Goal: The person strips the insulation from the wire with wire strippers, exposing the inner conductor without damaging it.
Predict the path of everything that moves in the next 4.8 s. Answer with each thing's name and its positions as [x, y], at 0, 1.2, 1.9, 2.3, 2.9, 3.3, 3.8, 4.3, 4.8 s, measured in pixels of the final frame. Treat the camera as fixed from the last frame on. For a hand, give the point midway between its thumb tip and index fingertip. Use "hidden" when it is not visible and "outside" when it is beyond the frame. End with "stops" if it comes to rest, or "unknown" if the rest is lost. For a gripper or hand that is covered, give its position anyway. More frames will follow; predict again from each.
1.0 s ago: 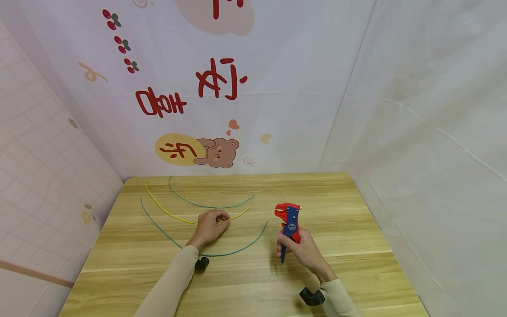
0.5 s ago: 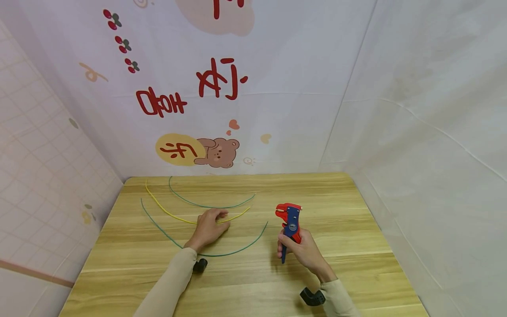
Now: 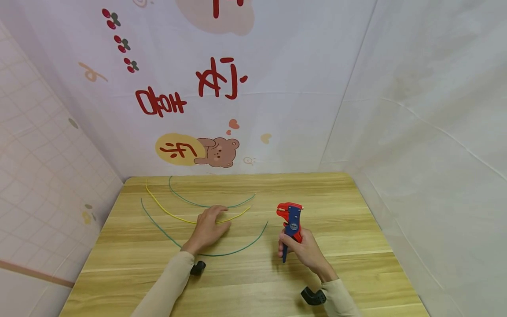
left hand: [228, 218] [235, 238] [236, 248] [236, 251] [236, 255] [236, 256] [235, 255] [234, 250] [233, 247]

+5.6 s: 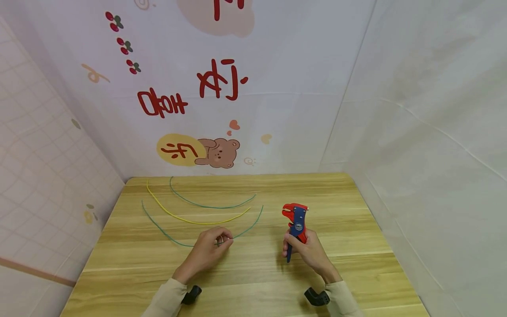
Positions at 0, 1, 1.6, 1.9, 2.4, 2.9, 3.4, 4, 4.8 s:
red and blue wire stripper: [298, 226] [299, 223] [297, 223] [295, 224] [294, 224] [290, 223] [286, 223] [285, 226] [281, 234]
long green wire: [193, 246] [195, 241] [195, 243] [194, 245] [193, 246] [194, 246] [194, 243] [194, 239] [193, 233]
left hand: [231, 243] [228, 237] [228, 239] [229, 240] [230, 243] [230, 244] [228, 245] [225, 244] [219, 241]
right hand: [285, 238] [287, 236] [284, 237] [283, 238] [282, 239] [279, 239] [278, 239] [277, 245] [277, 253]

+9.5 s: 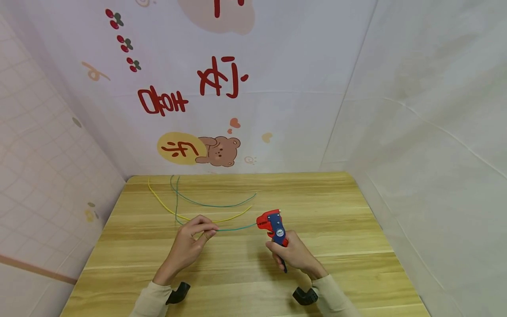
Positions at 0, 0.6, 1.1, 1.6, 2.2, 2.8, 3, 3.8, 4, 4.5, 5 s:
red and blue wire stripper: [280, 232] [278, 232] [279, 231] [278, 231] [277, 231] [277, 228] [278, 228] [277, 228] [277, 228] [294, 222] [294, 224]
long green wire: [195, 229] [195, 229] [194, 228] [194, 229] [194, 229] [193, 228] [193, 228] [192, 227] [192, 227] [181, 228] [183, 226]
yellow wire: [191, 220] [191, 220] [191, 220] [191, 220] [191, 220] [191, 220] [191, 220] [191, 220] [191, 220] [184, 221] [179, 220]
left hand: [216, 234] [215, 234] [215, 233] [216, 233] [214, 232] [216, 233] [216, 232] [214, 229] [214, 229] [201, 230] [205, 228]
right hand: [270, 254] [269, 254] [269, 253] [268, 253] [267, 253] [269, 249] [269, 248] [269, 249] [269, 249] [283, 242] [282, 243]

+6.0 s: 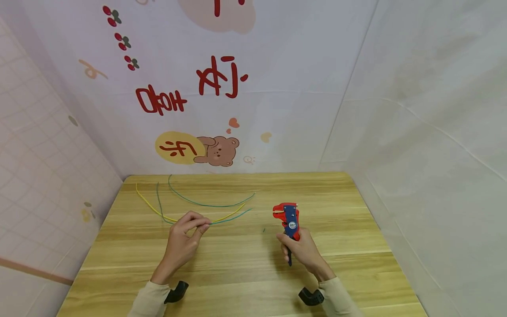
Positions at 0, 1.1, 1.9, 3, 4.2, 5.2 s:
long green wire: [187, 225] [193, 222] [187, 217] [167, 225] [169, 249] [168, 246]
left hand: [208, 226] [212, 226] [211, 221] [194, 225] [208, 254] [213, 250]

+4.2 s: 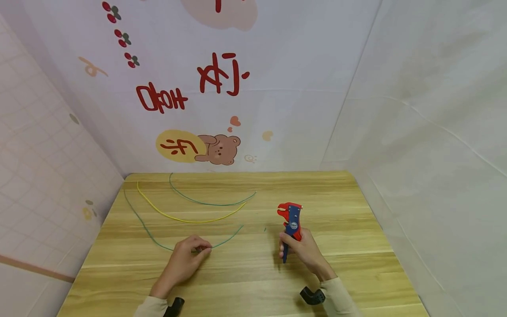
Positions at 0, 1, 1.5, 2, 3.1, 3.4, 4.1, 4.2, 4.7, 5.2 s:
red and blue wire stripper: [293, 225] [296, 225] [300, 223] [305, 220] [309, 216] stops
left hand: [209, 253] [214, 249] [215, 247] stops
right hand: [280, 238] [283, 236] [289, 233] [295, 229] [304, 223] [306, 223] [309, 223] stops

